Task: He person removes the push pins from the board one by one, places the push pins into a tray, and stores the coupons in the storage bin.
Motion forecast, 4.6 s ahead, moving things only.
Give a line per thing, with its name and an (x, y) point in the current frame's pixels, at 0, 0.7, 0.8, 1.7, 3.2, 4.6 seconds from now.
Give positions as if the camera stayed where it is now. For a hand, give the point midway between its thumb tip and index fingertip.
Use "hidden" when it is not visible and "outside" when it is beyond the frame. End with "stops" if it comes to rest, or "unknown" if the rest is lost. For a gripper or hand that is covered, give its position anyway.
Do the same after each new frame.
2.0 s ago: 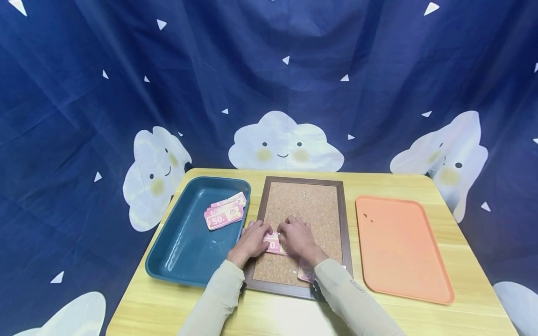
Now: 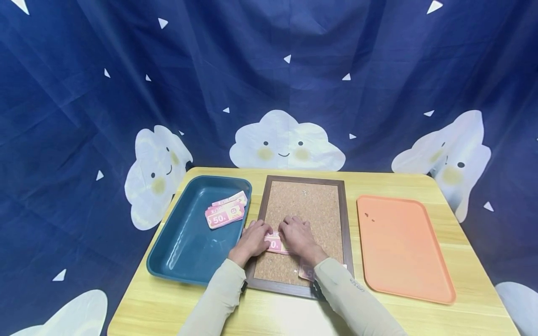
pink 50 coupon: (279, 244) (279, 244) (279, 244) (280, 239) (276, 222) (259, 208)
small dark push pin: (279, 232) (279, 233) (279, 233) (286, 222) (299, 216) (321, 213)
left hand: (269, 239) (269, 240) (268, 240) (269, 236) (262, 216) (245, 204)
right hand: (280, 234) (279, 233) (279, 232) (285, 225) (299, 218) (321, 214)

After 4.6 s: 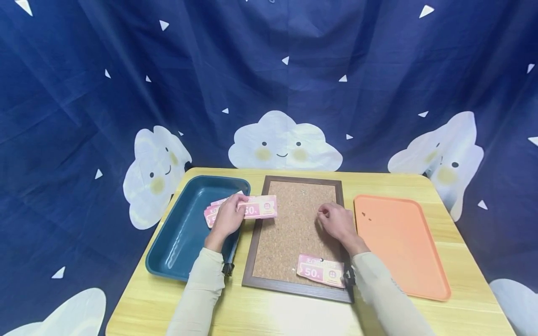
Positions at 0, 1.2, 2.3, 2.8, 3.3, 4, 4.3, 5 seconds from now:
pink 50 coupon: (257, 207) (245, 201) (232, 199) (229, 199) (227, 201) (227, 206) stops
small dark push pin: (319, 212) (338, 208) (351, 211) hidden hidden hidden hidden hidden
left hand: (244, 203) (230, 198) (216, 198) (212, 199) (209, 203) (211, 207) stops
right hand: (319, 213) (338, 210) (353, 212) (356, 213) (359, 215) (358, 216) (361, 215) (364, 216)

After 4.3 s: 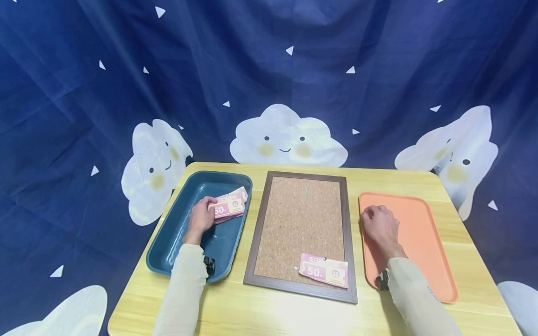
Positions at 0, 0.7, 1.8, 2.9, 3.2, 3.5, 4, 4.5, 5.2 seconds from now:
left hand: (211, 205) (211, 207) (213, 201) (224, 200) (228, 201) (230, 201) (236, 202) (246, 206) (257, 212)
right hand: (366, 214) (369, 215) (367, 212) (359, 212) (355, 213) (351, 216) (344, 221) (340, 226) (338, 229)

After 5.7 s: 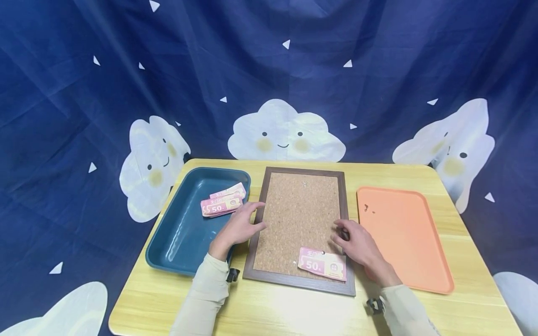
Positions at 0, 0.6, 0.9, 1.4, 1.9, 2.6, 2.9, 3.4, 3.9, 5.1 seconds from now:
left hand: (264, 215) (274, 223) (277, 227) (285, 237) (289, 242) (300, 250) (305, 256) stops
right hand: (333, 231) (330, 235) (327, 237) (324, 242) (323, 245) (322, 250) (322, 253) (322, 254) (322, 254) (325, 247)

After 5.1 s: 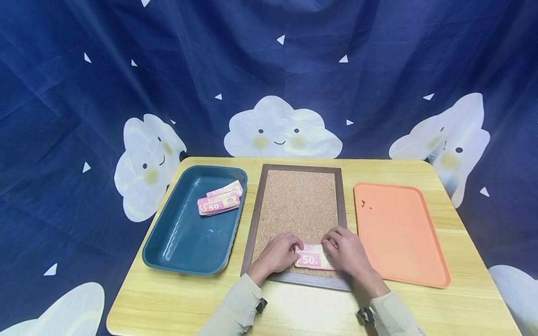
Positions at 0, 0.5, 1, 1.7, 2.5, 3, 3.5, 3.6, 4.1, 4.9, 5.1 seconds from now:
pink 50 coupon: (317, 258) (316, 253) (310, 246) (299, 233) (288, 223) (281, 218) (271, 209) (266, 207) (255, 199) (242, 194) (239, 193)
small dark push pin: (323, 244) (327, 239) (335, 233) (341, 228) (347, 224) (352, 221) (355, 218) (358, 216) (360, 216) (361, 213) (362, 211)
left hand: (300, 254) (297, 249) (292, 241) (281, 228) (269, 218) (262, 213) (250, 207) (246, 204) (234, 198) (220, 195) (217, 194)
right hand: (323, 244) (328, 239) (338, 230) (342, 228) (348, 226) (353, 223) (358, 219) (360, 219) (363, 217) (364, 213) (364, 212)

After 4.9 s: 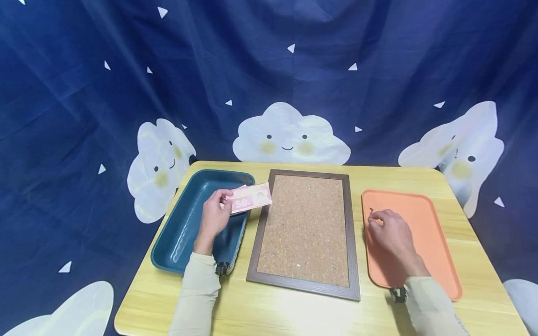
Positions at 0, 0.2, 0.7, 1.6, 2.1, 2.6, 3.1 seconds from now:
pink 50 coupon: (250, 198) (246, 197) (240, 194) (233, 197) (229, 199) (227, 205) (227, 204)
left hand: (228, 198) (225, 197) (219, 194) (213, 197) (208, 200) stops

